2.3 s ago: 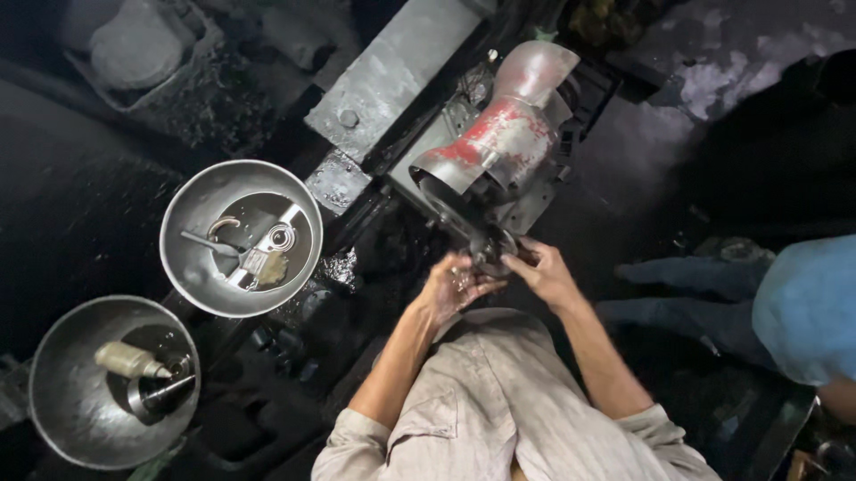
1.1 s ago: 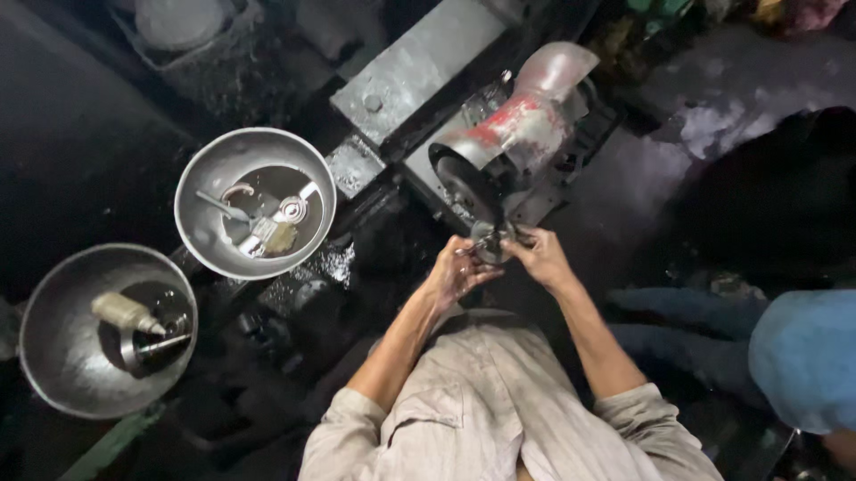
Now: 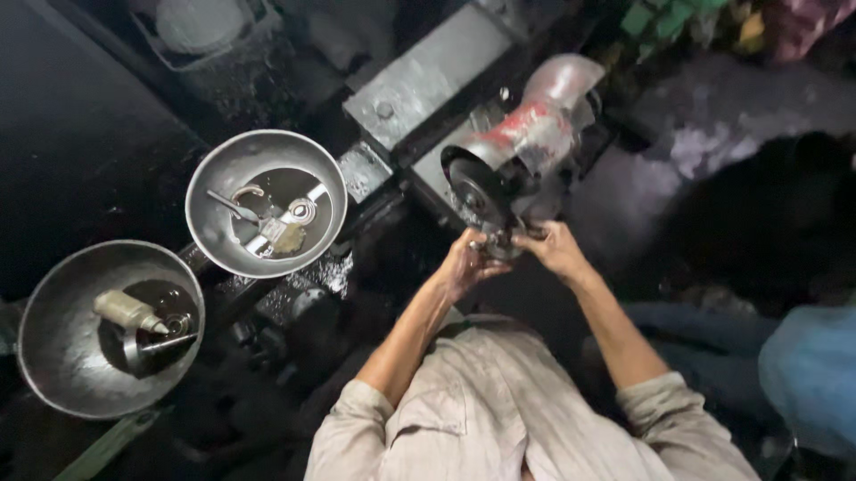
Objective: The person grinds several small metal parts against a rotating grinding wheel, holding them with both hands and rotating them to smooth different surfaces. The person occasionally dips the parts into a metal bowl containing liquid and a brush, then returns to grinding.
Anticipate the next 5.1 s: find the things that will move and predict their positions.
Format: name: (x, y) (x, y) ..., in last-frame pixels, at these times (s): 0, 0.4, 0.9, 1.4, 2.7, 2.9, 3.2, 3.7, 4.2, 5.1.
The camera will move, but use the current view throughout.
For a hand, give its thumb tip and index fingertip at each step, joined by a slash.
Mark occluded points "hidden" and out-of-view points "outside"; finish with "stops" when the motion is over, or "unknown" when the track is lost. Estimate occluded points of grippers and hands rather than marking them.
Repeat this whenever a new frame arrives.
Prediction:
metal shaft with round flange: (500, 243) (501, 237) (493, 246) (497, 276) (499, 247) (483, 246) (493, 257) (498, 250) (493, 255) (494, 256)
left hand: (481, 234)/(503, 237) (480, 230)/(512, 232) (470, 239)/(505, 243) (488, 290)/(491, 266) (481, 246)/(499, 248) (470, 240)/(488, 245) (478, 254)/(499, 260) (467, 242)/(500, 250) (440, 241)/(489, 251) (442, 242)/(489, 251)
right hand: (510, 238)/(509, 229) (510, 232)/(509, 219) (502, 237)/(504, 224) (510, 273)/(505, 259) (508, 248)/(505, 239) (495, 243)/(492, 239) (506, 258)/(503, 249) (507, 261)/(504, 244) (495, 266)/(498, 252) (500, 266)/(507, 239)

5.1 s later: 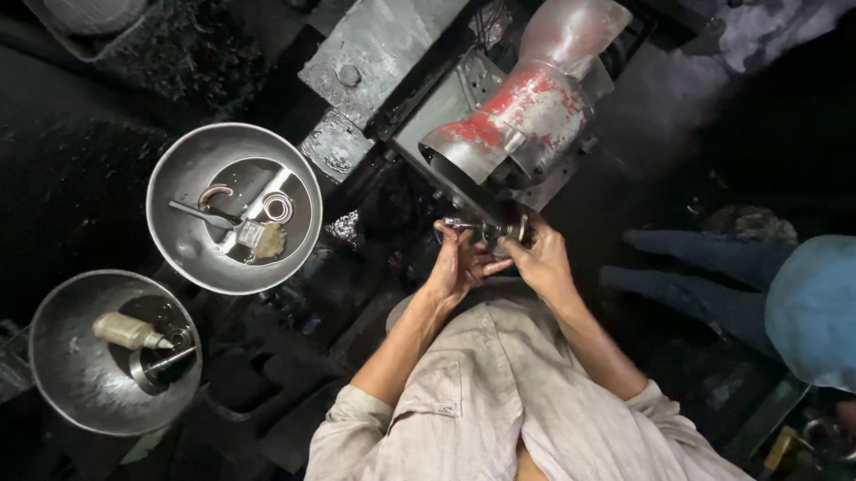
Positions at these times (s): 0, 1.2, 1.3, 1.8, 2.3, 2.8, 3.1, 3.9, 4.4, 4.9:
metal shaft with round flange: (498, 230) (518, 230) (520, 228) (563, 248) (491, 233) (487, 226) (489, 224) (497, 222) (506, 223) (543, 238)
left hand: (438, 223)/(493, 219) (462, 221)/(521, 225) (463, 224)/(521, 226) (493, 239)/(565, 243) (429, 228)/(491, 222) (429, 223)/(489, 213) (434, 226)/(491, 208) (440, 222)/(500, 206) (449, 218)/(513, 211) (493, 230)/(540, 224)
right hand: (504, 241)/(512, 208) (526, 244)/(538, 218) (527, 245)/(545, 218) (565, 279)/(604, 239) (484, 247)/(479, 230) (486, 240)/(484, 223) (493, 243)/(491, 218) (499, 238)/(509, 198) (508, 240)/(521, 205) (540, 255)/(555, 226)

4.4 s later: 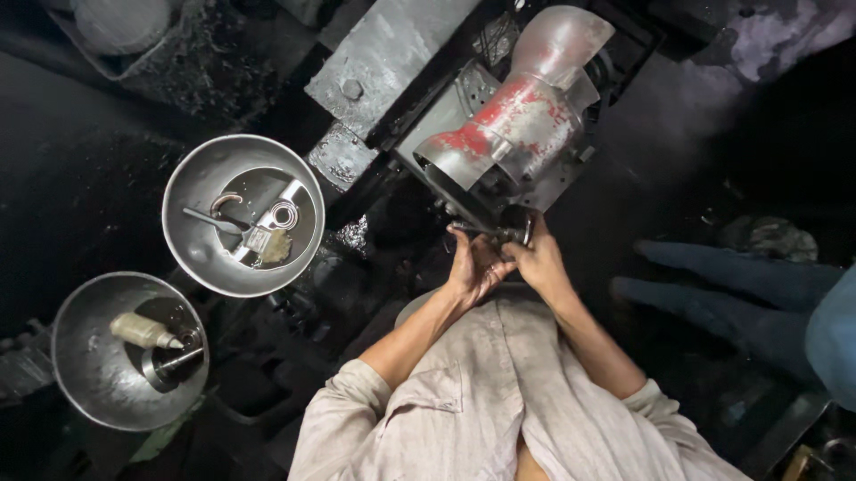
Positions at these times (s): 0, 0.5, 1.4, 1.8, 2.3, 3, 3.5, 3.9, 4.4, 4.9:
metal shaft with round flange: (507, 231) (544, 246) (488, 233) (501, 233) (514, 239) (551, 267) (486, 236) (499, 231) (505, 232) (529, 241)
left hand: (450, 226)/(514, 219) (493, 238)/(542, 233) (435, 238)/(488, 221) (448, 236)/(501, 221) (462, 235)/(517, 224) (496, 257)/(550, 252) (433, 239)/(489, 223) (447, 229)/(500, 219) (453, 230)/(507, 218) (473, 233)/(535, 233)
right hand: (509, 248)/(523, 214) (541, 263)/(556, 234) (491, 246)/(486, 239) (504, 251)/(502, 222) (513, 258)/(519, 223) (555, 290)/(590, 250) (491, 252)/(488, 242) (501, 244)/(513, 203) (507, 246)/(522, 209) (525, 256)/(550, 224)

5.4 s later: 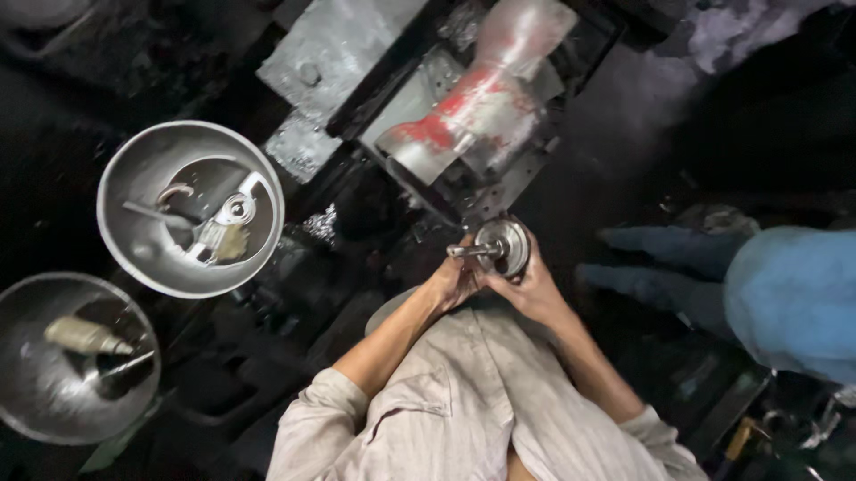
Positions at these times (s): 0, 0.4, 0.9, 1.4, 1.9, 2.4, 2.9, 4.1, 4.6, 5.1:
metal shaft with round flange: (496, 249) (457, 221) (464, 215) (481, 216) (512, 248) (457, 223) (470, 223) (469, 232) (463, 223) (482, 227)
left hand: (454, 250)/(495, 226) (410, 222)/(460, 210) (416, 216)/(473, 203) (430, 216)/(491, 215) (488, 248)/(517, 239) (401, 224)/(463, 218) (417, 224)/(474, 216) (422, 246)/(471, 222) (411, 227)/(464, 209) (434, 224)/(486, 216)
right hand: (490, 278)/(513, 226) (469, 232)/(466, 207) (472, 228)/(477, 191) (486, 233)/(492, 193) (520, 277)/(552, 241) (463, 241)/(461, 225) (472, 238)/(477, 204) (470, 252)/(469, 222) (463, 236)/(462, 210) (485, 246)/(490, 217)

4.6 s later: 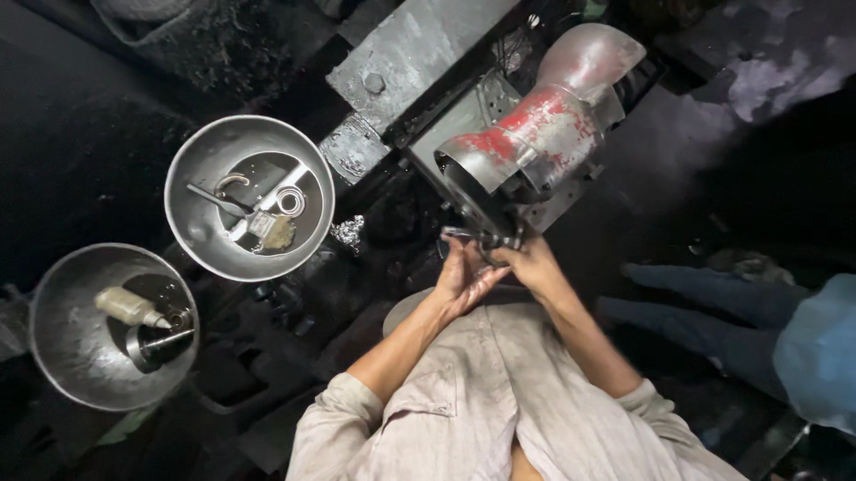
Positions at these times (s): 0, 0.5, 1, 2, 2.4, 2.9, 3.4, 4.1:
metal shaft with round flange: (498, 239) (516, 245) (550, 275) (503, 237) (520, 237) (544, 266) (511, 263) (523, 256)
left hand: (448, 237)/(499, 226) (469, 237)/(521, 235) (498, 266)/(548, 260) (449, 229)/(505, 227) (468, 224)/(528, 230) (531, 263)/(544, 265) (515, 236)/(522, 252) (505, 236)/(512, 232)
right hand: (495, 252)/(497, 227) (516, 264)/(523, 236) (542, 302)/(581, 268) (500, 253)/(506, 223) (517, 255)/(528, 231) (552, 287)/(553, 249) (497, 248)/(500, 236) (531, 253)/(518, 240)

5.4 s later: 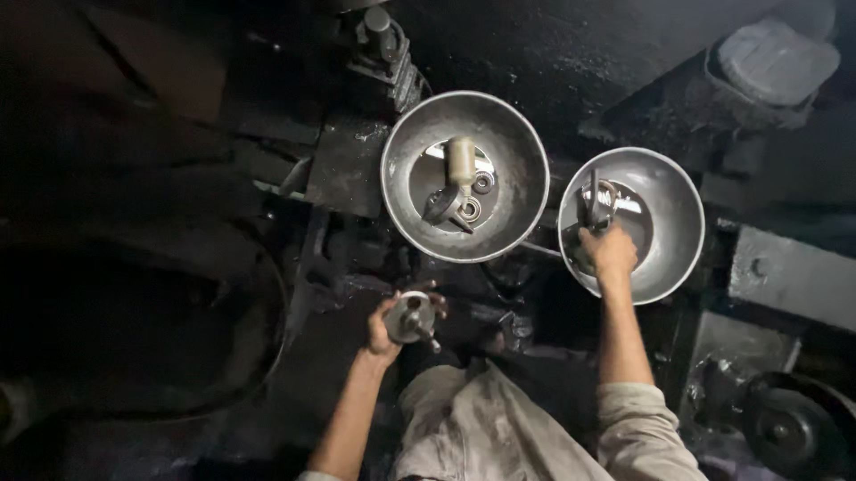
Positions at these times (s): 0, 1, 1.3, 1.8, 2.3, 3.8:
metal shaft with round flange: (413, 321) (492, 180) (466, 172) (467, 193) (457, 186) (439, 184)
paintbrush with dark handle: (594, 220) (522, 169) (531, 190) (512, 159) (533, 114) (527, 163)
left hand: (389, 295)/(433, 285) (485, 158)/(501, 158) (451, 133)/(477, 133) (472, 149)/(490, 157) (440, 148)/(473, 142) (406, 156)/(441, 138)
right hand: (578, 232)/(604, 227) (512, 180)/(516, 156) (531, 197)/(538, 186) (518, 170)/(508, 155) (515, 125)/(519, 120) (520, 169)/(526, 163)

